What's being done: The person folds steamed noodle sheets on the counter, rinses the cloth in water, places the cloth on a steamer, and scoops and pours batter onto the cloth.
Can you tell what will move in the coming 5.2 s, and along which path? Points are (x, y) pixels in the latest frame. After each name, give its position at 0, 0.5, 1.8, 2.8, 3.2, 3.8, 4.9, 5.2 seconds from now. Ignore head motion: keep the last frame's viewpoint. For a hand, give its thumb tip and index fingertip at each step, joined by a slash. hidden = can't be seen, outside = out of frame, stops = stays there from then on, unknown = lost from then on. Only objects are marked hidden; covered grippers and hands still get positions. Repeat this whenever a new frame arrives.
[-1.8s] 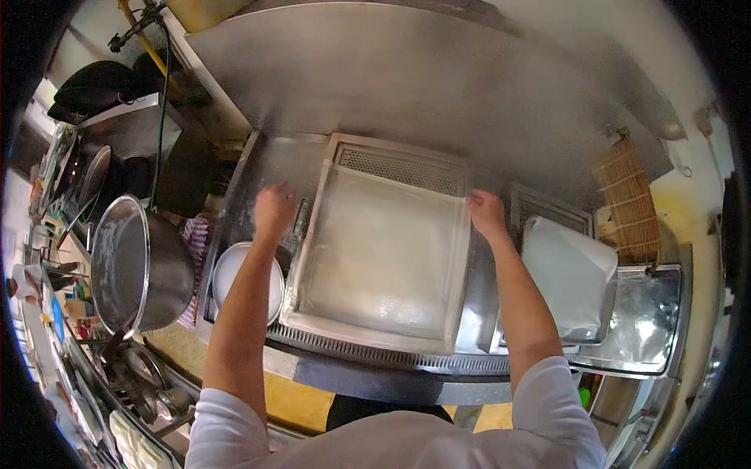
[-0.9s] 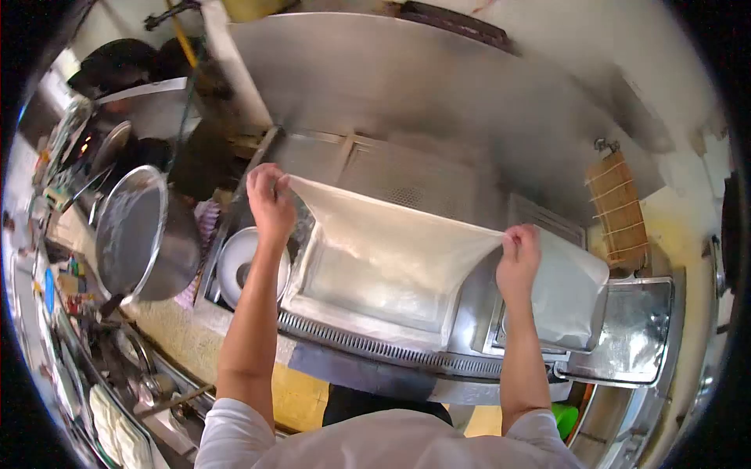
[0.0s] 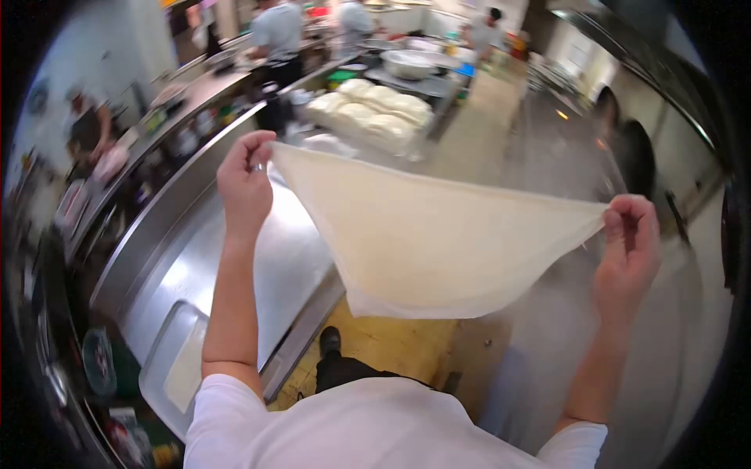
white steaming cloth: (422, 240) (220, 202) (244, 248) (249, 255) (245, 252) (251, 258) (249, 255) (271, 268)
steamed rice noodle sheet: (422, 240) (194, 185) (237, 242) stops
left hand: (263, 147)/(268, 139) (104, 176)/(110, 179) (226, 252)/(218, 249) (178, 251)/(171, 247) (181, 270)/(178, 266) (204, 284)/(203, 273) (214, 285)/(209, 282) (269, 328)/(257, 319)
right hand: (614, 212)/(615, 210) (262, 78)/(262, 76) (263, 210)/(262, 202) (232, 186)/(230, 180) (253, 186)/(251, 185) (240, 211)/(231, 190) (277, 212)/(271, 211) (331, 259)/(316, 249)

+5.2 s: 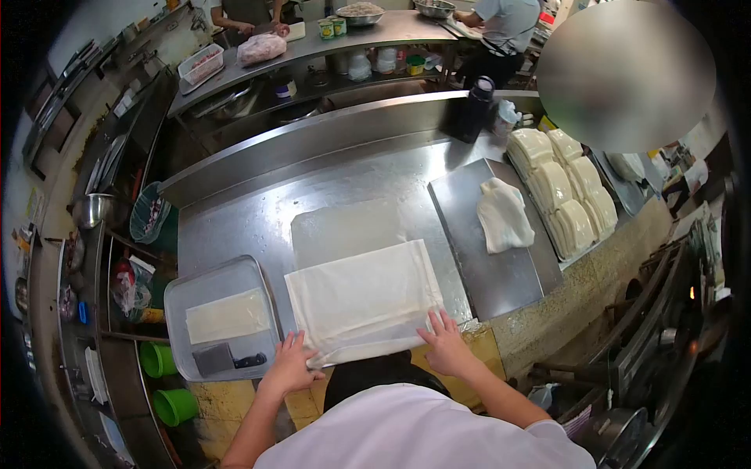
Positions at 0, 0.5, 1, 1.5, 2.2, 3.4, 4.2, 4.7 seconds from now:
left hand: (321, 375)/(316, 354) (408, 392)/(418, 375) outside/(390, 467) outside outside outside unknown
right hand: (429, 352)/(422, 330) (432, 392)/(445, 369) outside/(396, 465) outside outside unknown

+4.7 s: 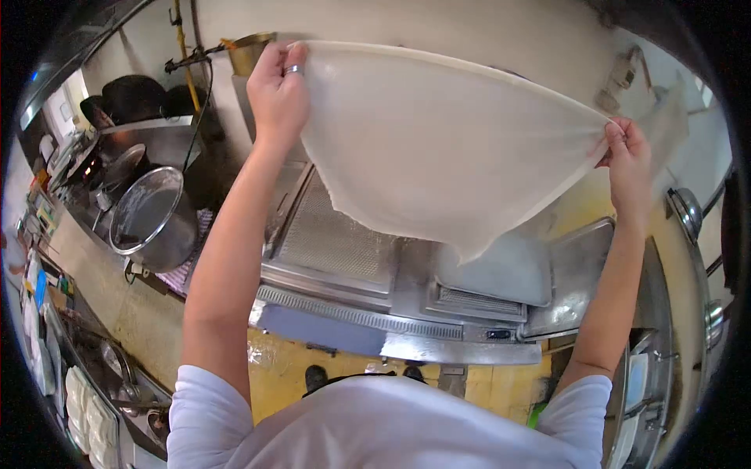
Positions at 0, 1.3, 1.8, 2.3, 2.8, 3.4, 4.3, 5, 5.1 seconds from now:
white steaming cloth: (440, 147) (321, 271) (333, 242) (336, 234) (333, 233) (335, 230) (331, 228) (328, 231) (325, 235)
left hand: (300, 47)/(301, 47) (271, 223)/(271, 223) (290, 185)/(289, 183) (299, 172)/(298, 169) (292, 175)/(295, 166) (291, 179)/(302, 171) (280, 249)/(284, 237) (270, 287)/(270, 276) (263, 283)/(264, 272)
right hand: (610, 122)/(601, 123) (398, 254)/(399, 256) (402, 213)/(407, 213) (407, 194)/(412, 192) (345, 197)/(360, 194) (285, 215)/(285, 217) (376, 242)/(380, 239) (383, 263)/(394, 243) (381, 279)/(397, 260)

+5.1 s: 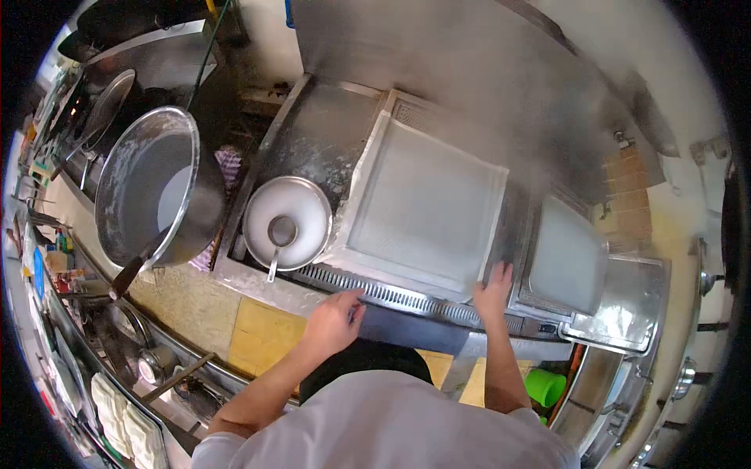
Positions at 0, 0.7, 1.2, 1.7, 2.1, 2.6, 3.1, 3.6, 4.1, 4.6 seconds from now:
long ladle with wooden handle: (141, 260) (141, 260) (141, 260) (141, 260) (119, 222) (155, 227) (167, 196) (157, 237) (160, 214) (171, 206)
left hand: (361, 309)/(361, 293) (334, 352)/(332, 335) (368, 360)/(368, 344) (219, 358)/(204, 340) (122, 308)/(111, 291) (132, 276)/(128, 264) (133, 275)/(127, 264) (136, 275)/(129, 264) (133, 273)/(129, 264) (179, 252)/(180, 228)
right hand: (482, 283)/(502, 263) (393, 250)/(388, 250) (424, 330)/(425, 321) (192, 345)/(155, 309) (87, 219)/(82, 208) (135, 264)/(139, 257) (164, 249)/(167, 235) (141, 258)/(151, 268) (164, 280)/(167, 258) (201, 299)/(185, 271)

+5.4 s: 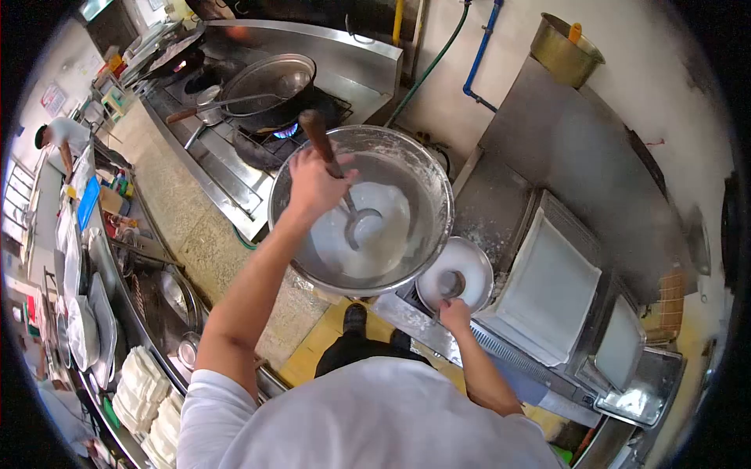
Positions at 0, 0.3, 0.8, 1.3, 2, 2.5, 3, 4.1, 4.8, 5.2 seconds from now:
long ladle with wooden handle: (343, 193) (302, 182) (301, 191) (306, 186) (303, 181) (351, 165) stops
small metal measuring cup: (451, 283) (465, 266) (390, 192) (375, 228) (352, 223) (430, 215) (559, 291) (572, 315) (591, 293) (609, 285)
left hand: (349, 173)/(346, 157) (302, 159)/(296, 144) (297, 170)/(296, 158) (300, 183)/(295, 183) (298, 164)/(295, 153) (277, 167)/(255, 144) (515, 312)/(525, 293) (513, 339)/(518, 324) (503, 332)/(510, 319) (537, 329)/(537, 305)
right hand: (440, 301)/(444, 306) (462, 292)/(459, 287) (419, 209)/(416, 206) (390, 243)/(393, 239) (378, 242)/(379, 249) (463, 246)/(463, 255) (561, 316)/(558, 320) (566, 331)/(563, 331) (578, 310)/(579, 307) (592, 312)/(601, 297)

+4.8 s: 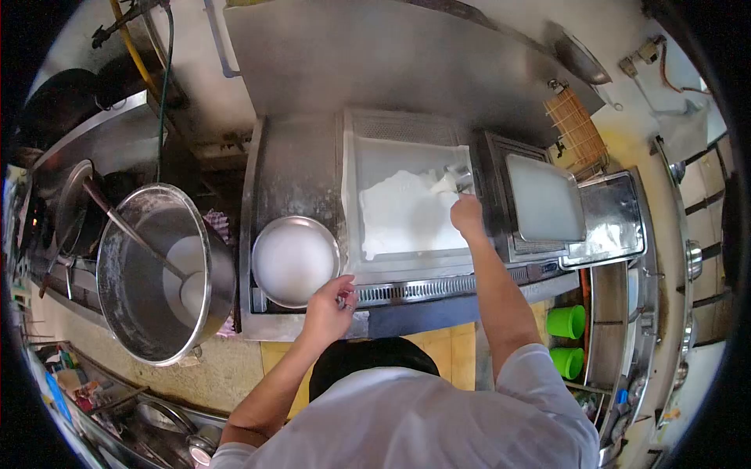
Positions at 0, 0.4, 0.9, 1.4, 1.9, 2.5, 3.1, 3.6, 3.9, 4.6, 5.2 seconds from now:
small metal measuring cup: (458, 179) (472, 160) (497, 196) (503, 196) (426, 198) (281, 276) (292, 286) stops
left hand: (352, 297)/(350, 279) (409, 259)/(391, 235) (421, 185)/(392, 166) (464, 182)/(443, 158) (300, 263)/(293, 254) (301, 330)/(296, 318) (320, 402)/(299, 400) outside outside outside outside
right hand: (456, 205)/(456, 200) (472, 200)/(472, 178) (493, 244)/(491, 220) (500, 244)/(497, 220) (440, 241)/(431, 224) (306, 290)/(302, 284) (330, 391)/(310, 382) outside outside outside outside

